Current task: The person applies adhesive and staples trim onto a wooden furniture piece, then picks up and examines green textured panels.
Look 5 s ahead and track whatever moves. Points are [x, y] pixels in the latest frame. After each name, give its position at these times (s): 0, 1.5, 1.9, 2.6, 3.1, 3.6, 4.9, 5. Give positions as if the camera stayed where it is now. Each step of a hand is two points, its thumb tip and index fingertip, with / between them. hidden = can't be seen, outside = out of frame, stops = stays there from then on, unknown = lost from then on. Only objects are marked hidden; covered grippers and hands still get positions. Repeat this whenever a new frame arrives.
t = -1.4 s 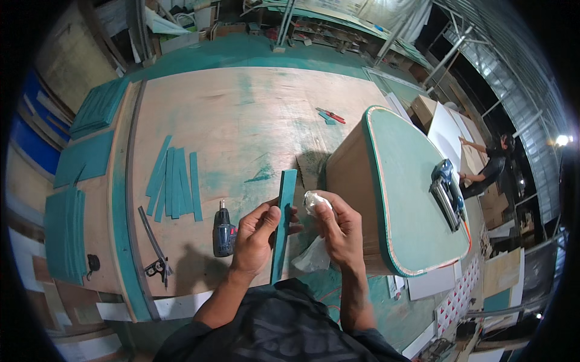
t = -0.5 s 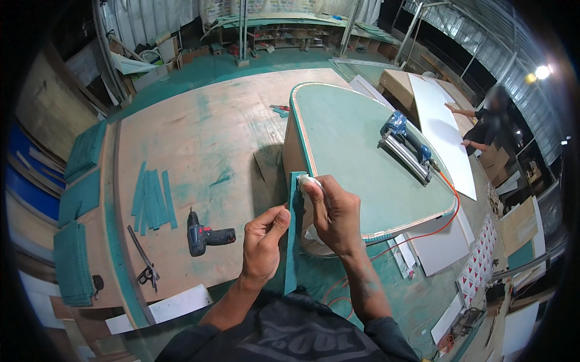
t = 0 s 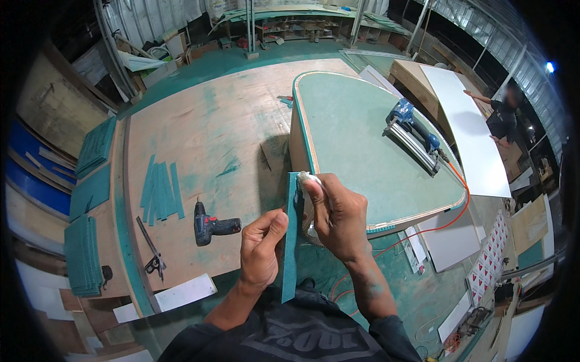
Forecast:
green trim strip: [291, 235] [234, 195] [231, 203] [266, 193] [406, 247] [414, 230] [414, 221] [414, 221]
plastic bag of white glue: [308, 199] [379, 160] [365, 125] stops
left hand: [277, 215]/[295, 209] [207, 168]/[227, 164] [207, 175]/[224, 170] [257, 185]/[262, 168] [415, 249]/[426, 240] [431, 239]/[442, 232] [383, 229]/[388, 219] [382, 229]/[388, 219]
right hand: [309, 184]/[314, 189] [385, 155]/[379, 133] [346, 113]/[348, 95] [433, 153]/[423, 159] [459, 238]/[458, 236] [441, 238]/[451, 226] [435, 220]/[446, 209] [434, 220]/[445, 209]

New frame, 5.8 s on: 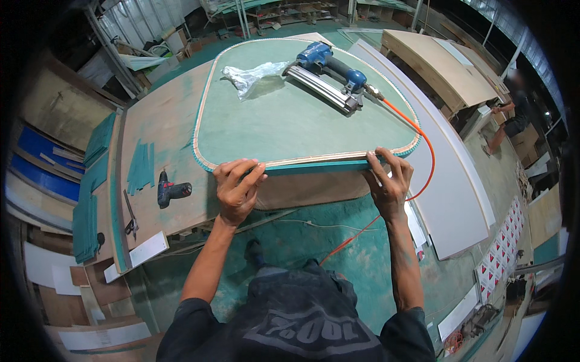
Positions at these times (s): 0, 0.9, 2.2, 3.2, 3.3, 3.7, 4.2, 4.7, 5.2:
blue pneumatic nail gun: [328, 75] [328, 75] [328, 75] [334, 75] [331, 74] [443, 87] [398, 226] [357, 208] [361, 210]
orange air hose: [424, 188] [424, 188] [424, 188] [424, 188] [424, 188] [409, 258] [358, 272] [376, 269] [378, 268]
left hand: [262, 176]/[263, 166] [261, 179]/[260, 166] [263, 175]/[262, 166] [255, 177]/[247, 151] [249, 178]/[242, 150] [300, 172]/[301, 155] [359, 163]/[364, 152] [358, 160]/[360, 152] [353, 161]/[357, 152]
right hand: [366, 174]/[370, 155] [363, 172]/[366, 151] [371, 168]/[373, 153] [341, 76]/[350, 72] [343, 74]/[351, 69] [445, 99]/[447, 104] [382, 233]/[384, 220] [340, 223]/[352, 220] [347, 219]/[356, 213]

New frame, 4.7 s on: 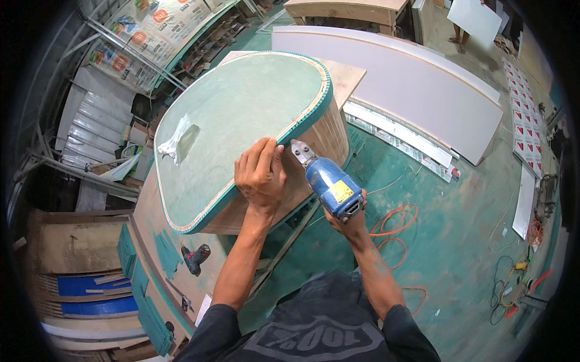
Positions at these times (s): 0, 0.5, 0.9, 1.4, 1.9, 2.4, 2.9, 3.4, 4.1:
green trim strip: [237, 188] [239, 189] [257, 163] [263, 162] [266, 160] [266, 158] [262, 162] [261, 163] [256, 169]
blue pneumatic nail gun: [330, 184] [329, 185] [326, 190] [323, 187] [317, 203] [306, 202] [293, 221] [279, 223] [270, 228]
orange air hose: [394, 226] [393, 227] [394, 233] [391, 239] [386, 248] [381, 244] [376, 255] [367, 260] [358, 272]
left hand: [281, 147]/[276, 140] [279, 150]/[274, 142] [257, 166]/[254, 158] [252, 173]/[249, 165] [242, 191]/[232, 179] [240, 193]/[233, 179] [230, 202]/[219, 190] [228, 204]/[217, 196] [216, 211]/[201, 204]
right hand: [321, 208]/[331, 198] [317, 203]/[324, 192] [317, 209]/[327, 207] [312, 206]/[322, 207] [306, 218]/[314, 219] [296, 218]/[303, 215] [287, 238]/[291, 231] [272, 240]/[277, 232] [264, 244]/[267, 238]

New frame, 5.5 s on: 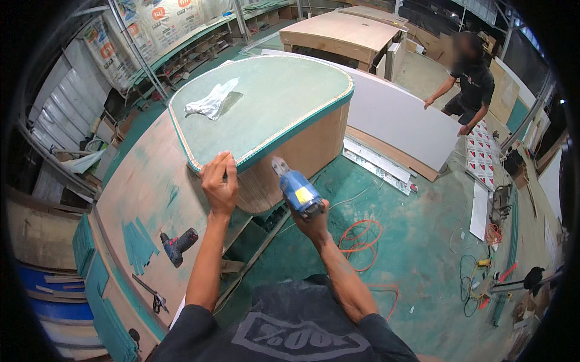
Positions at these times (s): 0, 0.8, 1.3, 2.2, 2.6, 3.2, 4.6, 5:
blue pneumatic nail gun: [298, 190] [348, 218] [351, 199] [359, 194] [381, 195] [305, 226] [164, 283] [163, 285]
orange air hose: [361, 239] [383, 244] [389, 225] [396, 216] [360, 228] [349, 245] [227, 292] [233, 295]
left hand: [234, 163]/[229, 156] [295, 136]/[295, 119] [356, 108]/[345, 86] [353, 82]/[339, 70] [355, 107]/[342, 90] [284, 314]/[280, 320] [193, 329]/[204, 327] [190, 324]/[200, 325]
right hand: [290, 208]/[295, 202] [340, 224]/[346, 226] [347, 207]/[352, 203] [352, 197]/[360, 193] [376, 194]/[383, 191] [304, 238]/[306, 231] [166, 280]/[165, 270] [229, 285]/[231, 282]

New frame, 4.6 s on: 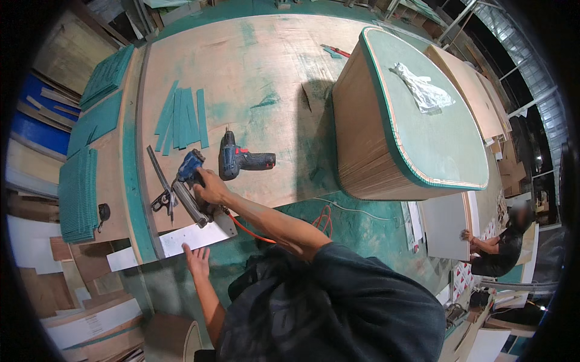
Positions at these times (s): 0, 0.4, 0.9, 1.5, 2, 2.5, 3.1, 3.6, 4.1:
rounded wooden furniture piece with green top: [408, 118] [408, 118] [408, 118] [408, 118] [408, 118] [408, 118] [408, 118] [415, 131] [420, 113]
orange air hose: [263, 239] [275, 251] [268, 255] [250, 260] [239, 268] [274, 256] [310, 235] stops
left hand: [184, 246]/[192, 245] [181, 236]/[188, 240] [181, 238]/[187, 240] [169, 235]/[175, 238] [165, 238]/[170, 239] [220, 266]/[231, 267] [334, 153]/[321, 139] [371, 140]/[361, 116] [371, 120]/[361, 100]
right hand: [199, 184]/[203, 169] [281, 241]/[278, 235] [219, 223]/[226, 218] [214, 224]/[217, 217] [205, 225]/[208, 217] [333, 244]/[332, 245] [451, 200]/[447, 195] [461, 175]/[457, 169] [455, 155]/[453, 151]

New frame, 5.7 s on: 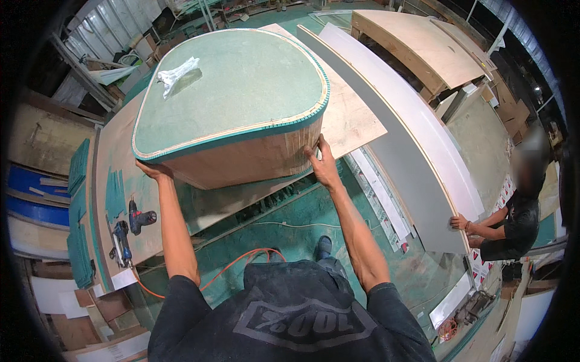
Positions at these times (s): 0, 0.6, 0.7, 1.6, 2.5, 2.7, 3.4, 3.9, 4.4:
rounded wooden furniture piece with green top: [234, 107] [250, 102] [250, 102] [240, 91] [207, 116] [203, 122] [213, 115] [208, 120] [209, 122]
left hand: [134, 159]/[140, 145] [172, 136]/[164, 128] [199, 124]/[192, 115] [187, 131]/[185, 135] [185, 125]/[190, 140] [189, 124]/[192, 137] [182, 129]/[187, 144] [169, 139]/[173, 153] [169, 142]/[174, 155]
right hand: [308, 147]/[319, 134] [351, 281]/[353, 281] [348, 286]/[351, 287] [350, 260]/[348, 263] [350, 121]/[344, 118] [329, 87]/[328, 88] [307, 79]/[319, 98] [296, 107]/[309, 131] [293, 107]/[298, 128]

